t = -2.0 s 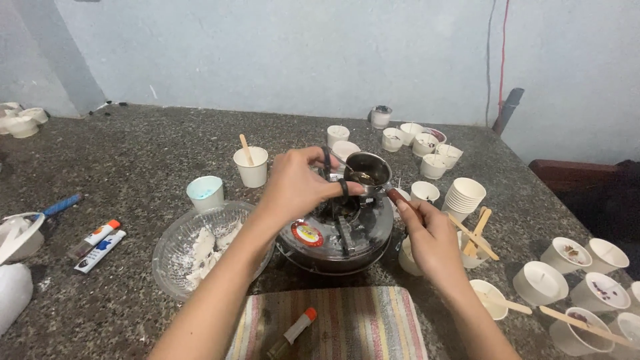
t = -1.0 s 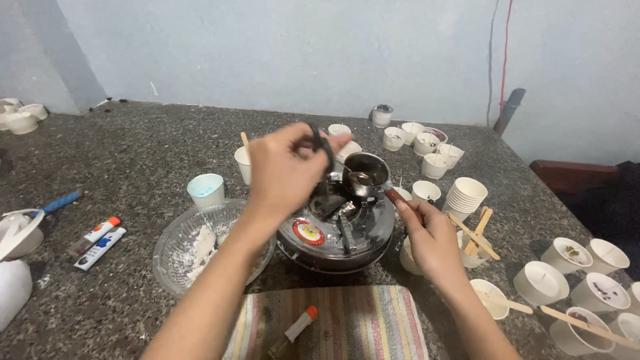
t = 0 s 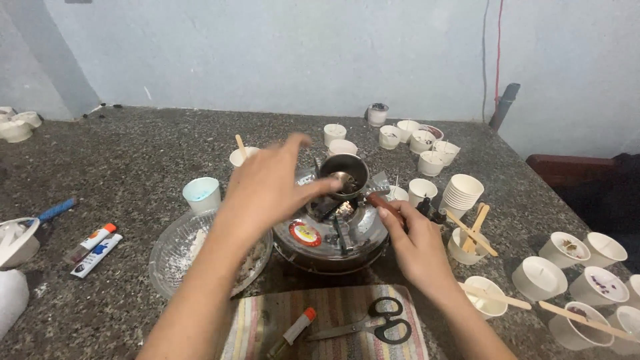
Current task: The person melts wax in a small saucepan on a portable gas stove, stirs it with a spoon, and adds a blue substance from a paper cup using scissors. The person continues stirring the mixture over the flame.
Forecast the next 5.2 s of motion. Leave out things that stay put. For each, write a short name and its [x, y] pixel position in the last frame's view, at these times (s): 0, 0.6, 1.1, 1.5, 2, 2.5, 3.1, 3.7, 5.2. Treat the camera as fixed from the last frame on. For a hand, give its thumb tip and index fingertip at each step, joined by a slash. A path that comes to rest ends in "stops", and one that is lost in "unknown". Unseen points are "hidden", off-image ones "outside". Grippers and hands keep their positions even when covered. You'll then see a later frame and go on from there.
small metal saucepan with wooden handle: [344, 178] [333, 187] [336, 188] [336, 184] [339, 181] [337, 182] [335, 184] [335, 182] [339, 179]
metal spoon: [337, 178] [329, 179] [334, 184] [333, 184] [335, 179] [338, 180] [332, 184] [332, 179] [328, 168]
left hand: [339, 191]/[311, 147] [322, 149]/[329, 166] [336, 162]/[338, 182] [334, 160]/[336, 179] [338, 157]/[344, 167] [339, 159]/[344, 172] [335, 165]/[335, 181] [336, 158]/[339, 171] [330, 150]/[327, 168]
right hand: [382, 211]/[379, 218] [372, 219]/[370, 221] [372, 218]/[372, 219] [374, 217]/[376, 217] [373, 217]/[376, 214] [372, 216]/[376, 213] [371, 218]/[374, 215] [372, 218]/[374, 215] [379, 214]/[375, 214]

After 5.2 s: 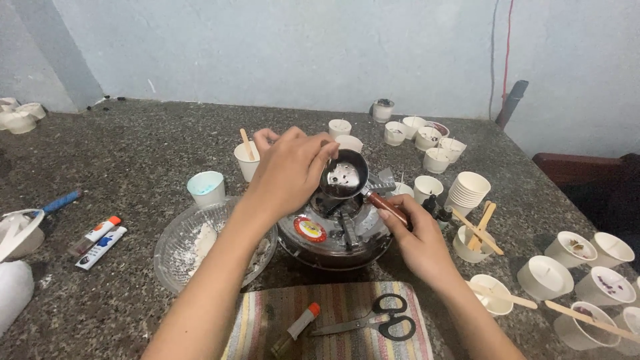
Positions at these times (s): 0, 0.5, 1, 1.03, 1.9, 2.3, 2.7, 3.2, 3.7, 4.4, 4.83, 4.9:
small metal saucepan with wooden handle: [344, 175] [349, 172] [354, 169] [353, 169] [358, 166] [360, 166] [362, 165] [361, 166] [363, 166] [360, 166] [358, 170] [356, 170]
metal spoon: [332, 163] [332, 151] [333, 162] [333, 164] [338, 158] [346, 165] [349, 160] [341, 167] [343, 158] [334, 148] [336, 166] [335, 171]
left hand: [335, 145]/[332, 163] [311, 137]/[332, 150] [321, 144]/[332, 161] [318, 146]/[332, 164] [331, 146]/[340, 157] [314, 150]/[333, 155] [338, 145]/[346, 153] [314, 151]/[331, 164] [329, 146]/[340, 155] [307, 135]/[325, 145] [319, 149]/[329, 163] [315, 149]/[328, 164]
right hand: [384, 211]/[380, 210] [387, 207]/[386, 200] [391, 205]/[390, 196] [392, 205]/[391, 196] [393, 203]/[394, 193] [395, 203]/[396, 195] [400, 203]/[398, 195] [396, 204]/[396, 196] [398, 202]/[396, 196] [396, 204]/[394, 196] [389, 206]/[388, 197] [387, 207]/[388, 198]

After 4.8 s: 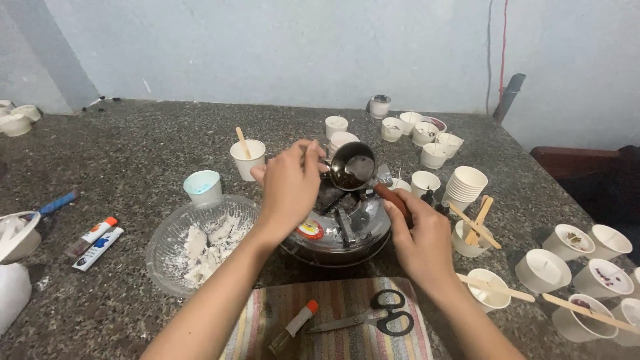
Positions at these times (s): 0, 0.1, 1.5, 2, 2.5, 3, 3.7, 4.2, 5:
metal spoon: [331, 163] [330, 168] [329, 149] [333, 169] [331, 147] [332, 169] [345, 164] [343, 162] [337, 157]
left hand: [313, 146]/[324, 160] [310, 146]/[323, 161] [302, 134]/[323, 146] [310, 153]/[327, 166] [304, 137]/[324, 147] [315, 153]/[328, 167] [335, 161]/[341, 161] [334, 160]/[341, 162] [325, 158]/[334, 160]

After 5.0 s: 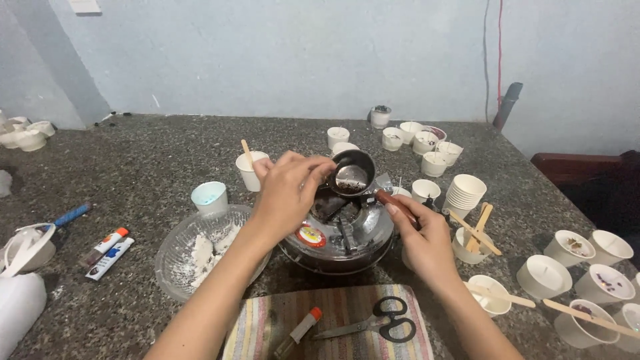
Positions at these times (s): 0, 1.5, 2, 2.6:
small metal saucepan with wooden handle: [352, 174] [343, 178] [362, 185] [460, 187]
metal spoon: [338, 167] [335, 172] [349, 177] [465, 181]
left hand: [327, 168]/[335, 170] [325, 168]/[332, 174] [344, 168]/[351, 172] [456, 174]/[463, 176]
right hand: [391, 208]/[388, 203] [385, 209]/[380, 199] [409, 217]/[398, 204] [525, 249]/[498, 223]

